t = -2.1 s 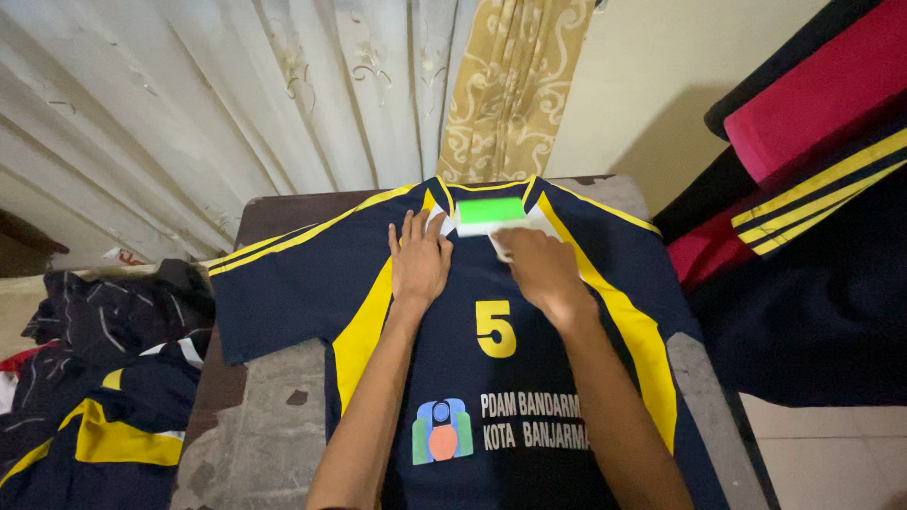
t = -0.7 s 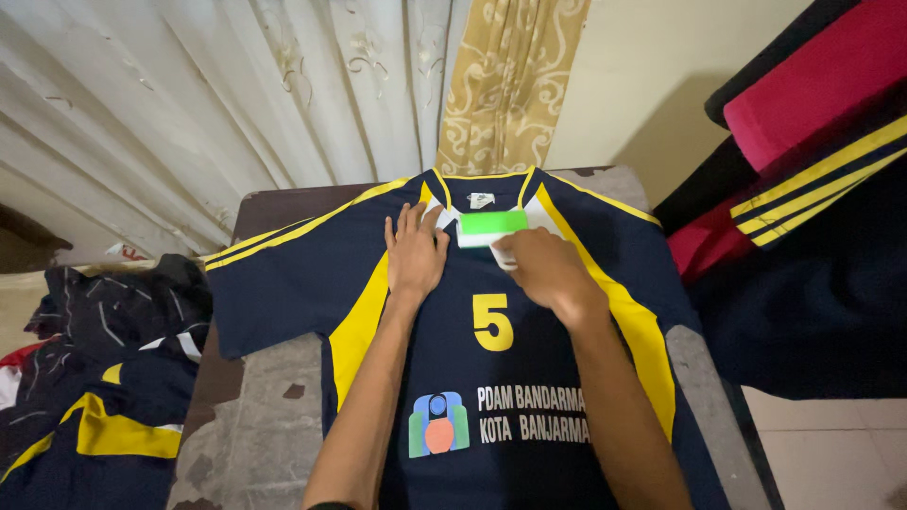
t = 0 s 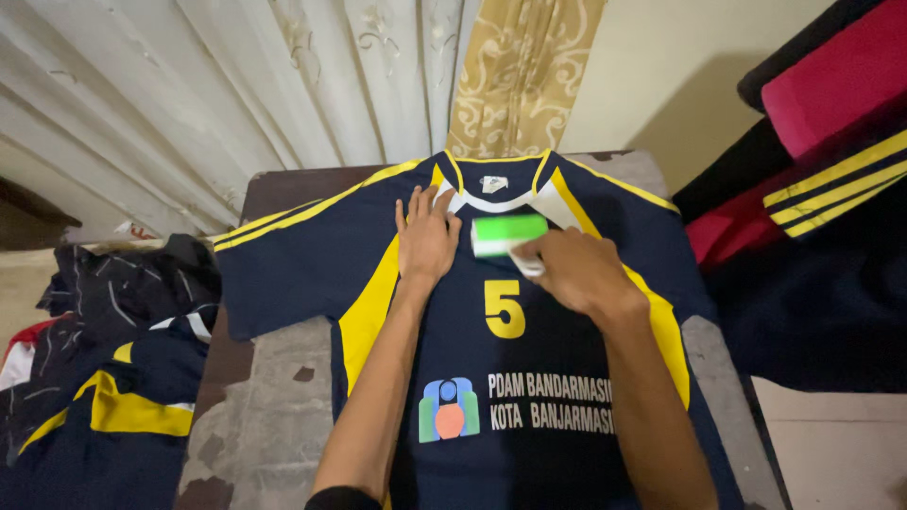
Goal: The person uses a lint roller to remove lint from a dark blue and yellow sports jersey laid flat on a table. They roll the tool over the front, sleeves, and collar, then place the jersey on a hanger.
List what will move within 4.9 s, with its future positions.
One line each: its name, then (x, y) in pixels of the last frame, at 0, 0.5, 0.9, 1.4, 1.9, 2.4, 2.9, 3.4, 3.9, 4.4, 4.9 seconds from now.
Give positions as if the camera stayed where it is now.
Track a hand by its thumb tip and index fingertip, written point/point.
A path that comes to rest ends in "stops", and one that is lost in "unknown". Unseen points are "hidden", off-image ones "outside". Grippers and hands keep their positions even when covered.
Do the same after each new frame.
green and white lint roller: (510, 238) (530, 301) (512, 244) (509, 242) (518, 286) (516, 302) (519, 305) (524, 331) (507, 239) (516, 292) (524, 329)
left hand: (452, 218)/(448, 191) (455, 216)/(453, 188) (454, 217)/(452, 190) (458, 224)/(464, 206) (461, 270)/(458, 234) (456, 270)/(453, 237) (457, 271)/(453, 238) (455, 273)/(450, 239) (455, 269)/(453, 237) (457, 263)/(455, 233) (458, 277)/(462, 254)
right hand: (533, 275)/(522, 255) (566, 338)/(540, 311) (538, 289)/(516, 261) (539, 289)/(513, 258) (550, 332)/(525, 303) (563, 351)/(521, 310) (562, 352)/(527, 315) (575, 370)/(533, 333) (536, 291)/(513, 257) (539, 353)/(521, 314) (561, 393)/(532, 348)

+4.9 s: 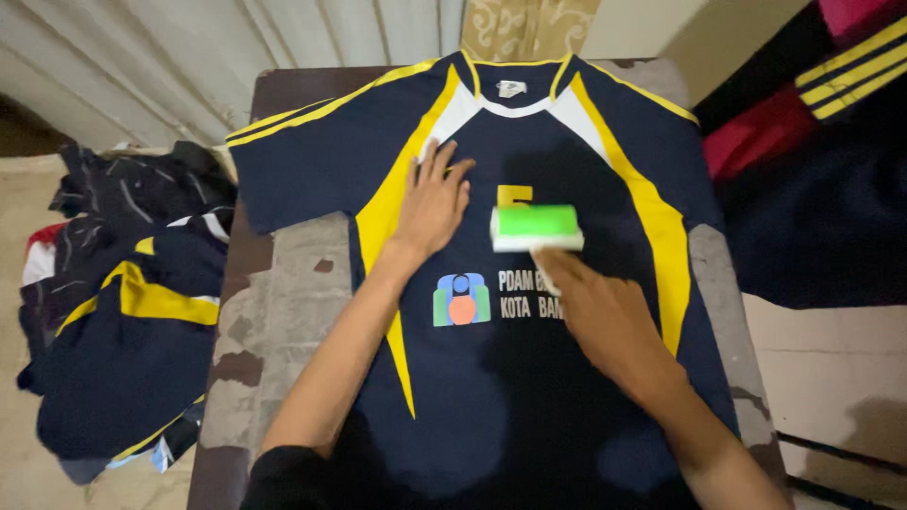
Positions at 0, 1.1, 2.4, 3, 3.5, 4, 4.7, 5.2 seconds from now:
green and white lint roller: (537, 232) (546, 301) (566, 414) (571, 488) outside (551, 450) (523, 189) (533, 208)
left hand: (467, 187)/(471, 162) (486, 299)/(496, 260) (504, 395)/(501, 328) (496, 401)/(504, 349) (513, 421)/(527, 372) (489, 374)/(499, 330) (479, 290)/(465, 239) (472, 234)/(471, 189)
right hand: (573, 294)/(545, 251) (584, 364)/(555, 321) (608, 492)/(567, 423) outside/(576, 487) outside outside/(562, 460) (545, 253)/(527, 213) (561, 278)/(549, 224)

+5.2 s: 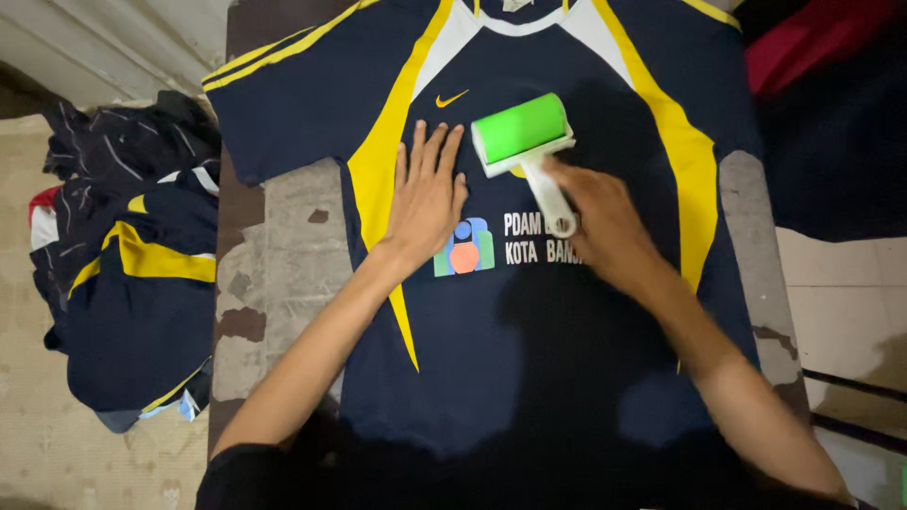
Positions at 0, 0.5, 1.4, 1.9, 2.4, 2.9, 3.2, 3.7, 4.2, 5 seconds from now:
green and white lint roller: (524, 142) (576, 108) stops
navy and yellow number 5 jersey: (530, 204) (530, 204) (580, 166) (575, 145) (575, 160) (585, 167) (585, 165) (584, 170) (579, 168) (573, 169)
left hand: (462, 178)/(456, 126) (445, 110)/(427, 63) (497, 106)/(488, 57) (468, 301)/(478, 250) (405, 257)/(410, 229) (445, 231)/(423, 209) (418, 236)/(431, 216) (424, 240)/(439, 222) (443, 242)/(458, 219) (381, 172)/(393, 149)
right hand: (560, 218)/(544, 159) (659, 81)/(695, 43) (735, 67)/(752, 41) (674, 260)/(716, 216) (687, 291)/(713, 251) (456, 498)/(439, 468) (488, 469)/(488, 456) (621, 364)/(602, 353) (587, 423)/(588, 409) (461, 494)/(443, 465)

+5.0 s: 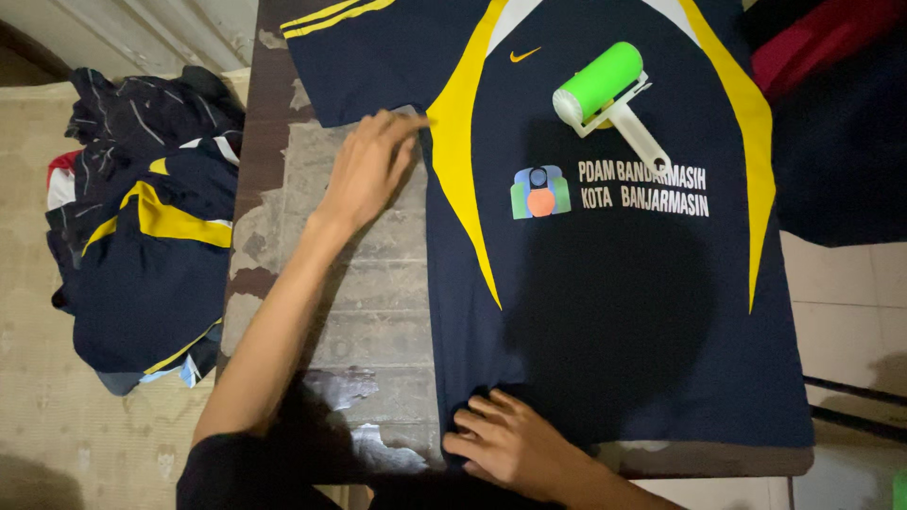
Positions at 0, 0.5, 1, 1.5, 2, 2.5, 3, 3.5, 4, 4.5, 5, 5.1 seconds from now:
green and white lint roller: (605, 98) (605, 98) (605, 98) (613, 114) (617, 194) (627, 198) (635, 315) (629, 373) (576, 351) (574, 372) (571, 325) (574, 364)
left hand: (408, 143)/(421, 122) (414, 104)/(425, 77) (451, 124)/(470, 100) (500, 156)/(504, 114) (536, 239)/(542, 182) (537, 288)/(548, 229) (541, 355)/(554, 278) (535, 360)/(538, 282) (510, 310)/(509, 251) (499, 315)/(510, 259) (503, 321)/(503, 255) (505, 322)/(499, 251)
right hand: (463, 473)/(447, 443) (453, 470)/(445, 456) (565, 292)/(563, 285) (632, 170)/(651, 151) (626, 248)/(607, 216) (632, 255)/(613, 219) (676, 368)/(628, 328) (678, 433)/(635, 386) (622, 426)/(565, 374) (642, 436)/(562, 390) (608, 388)/(557, 345) (604, 444)/(562, 380)

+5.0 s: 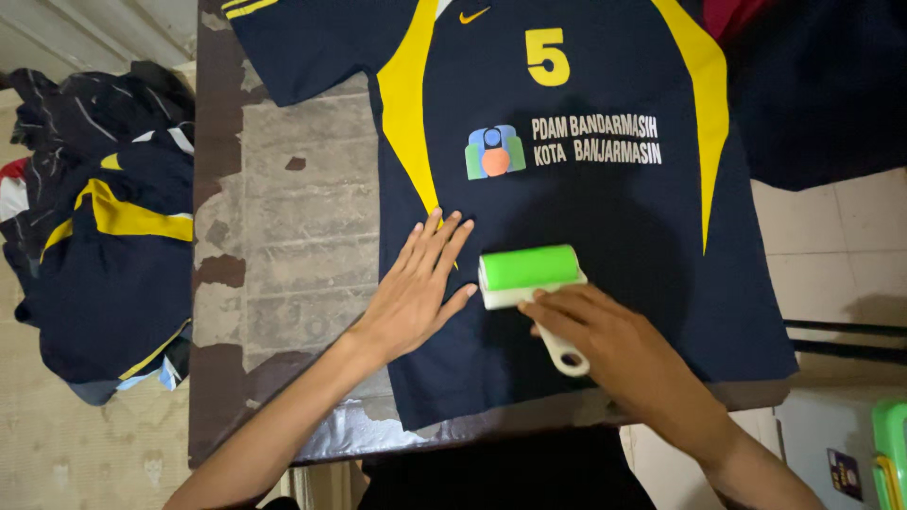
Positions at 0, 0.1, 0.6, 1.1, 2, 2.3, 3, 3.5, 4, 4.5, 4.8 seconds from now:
green and white lint roller: (533, 282) (540, 320) (536, 229) (536, 264) (519, 191) (509, 134) (501, 115) (509, 131) (521, 207) (487, 52) (508, 163)
left hand: (473, 288)/(467, 221) (475, 289)/(462, 218) (456, 271)/(452, 209) (461, 270)/(446, 207) (451, 166)/(462, 117) (447, 161)/(446, 112) (448, 167)/(443, 119) (443, 163)/(441, 114) (450, 170)/(443, 114) (432, 122)/(432, 62) (428, 115)/(426, 69)
right hand: (579, 344)/(525, 305) (578, 398)/(533, 339) (570, 291)/(527, 254) (577, 321)/(531, 283) (519, 262)/(528, 232) (505, 188)/(517, 176) (493, 173)/(510, 165) (502, 181)/(515, 172) (512, 252)/(529, 248) (481, 107)/(490, 98) (494, 208)/(516, 214)

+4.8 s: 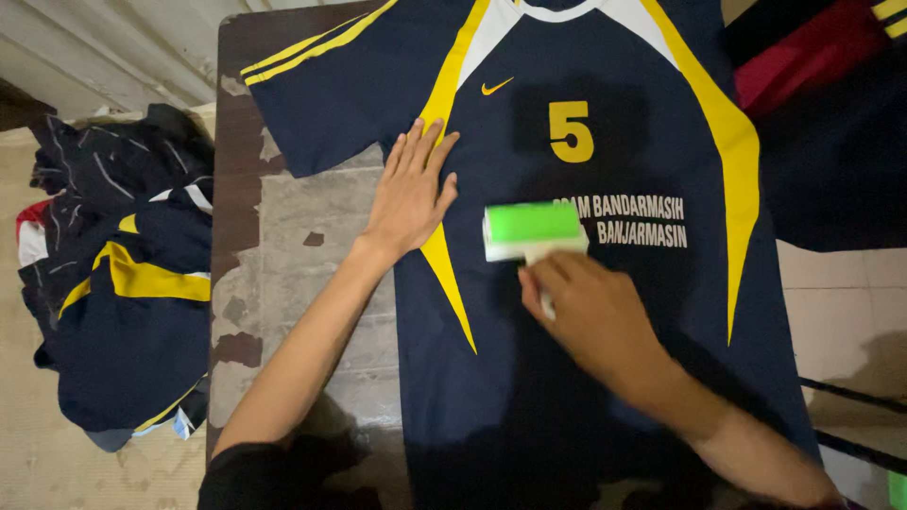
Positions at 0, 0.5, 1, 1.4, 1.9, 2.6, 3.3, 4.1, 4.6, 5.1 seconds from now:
green and white lint roller: (536, 235) (526, 167) (530, 157) (510, 67) outside (497, 22) (502, 38) outside (494, 33) (488, 35)
left hand: (453, 178)/(451, 134) (452, 178)/(451, 134) (448, 141)/(437, 76) (455, 70)/(444, 22) (454, 68)/(440, 40) (455, 69)/(440, 41) (454, 63)/(442, 36) stops
right hand: (521, 278)/(543, 283) (508, 210)/(526, 214) (513, 189)/(526, 190) (501, 84)/(515, 93) (496, 21)/(504, 20) (506, 28)/(515, 28) (517, 43)/(523, 41) (498, 25)/(507, 8) (516, 53)/(511, 34) (511, 50)/(506, 34)

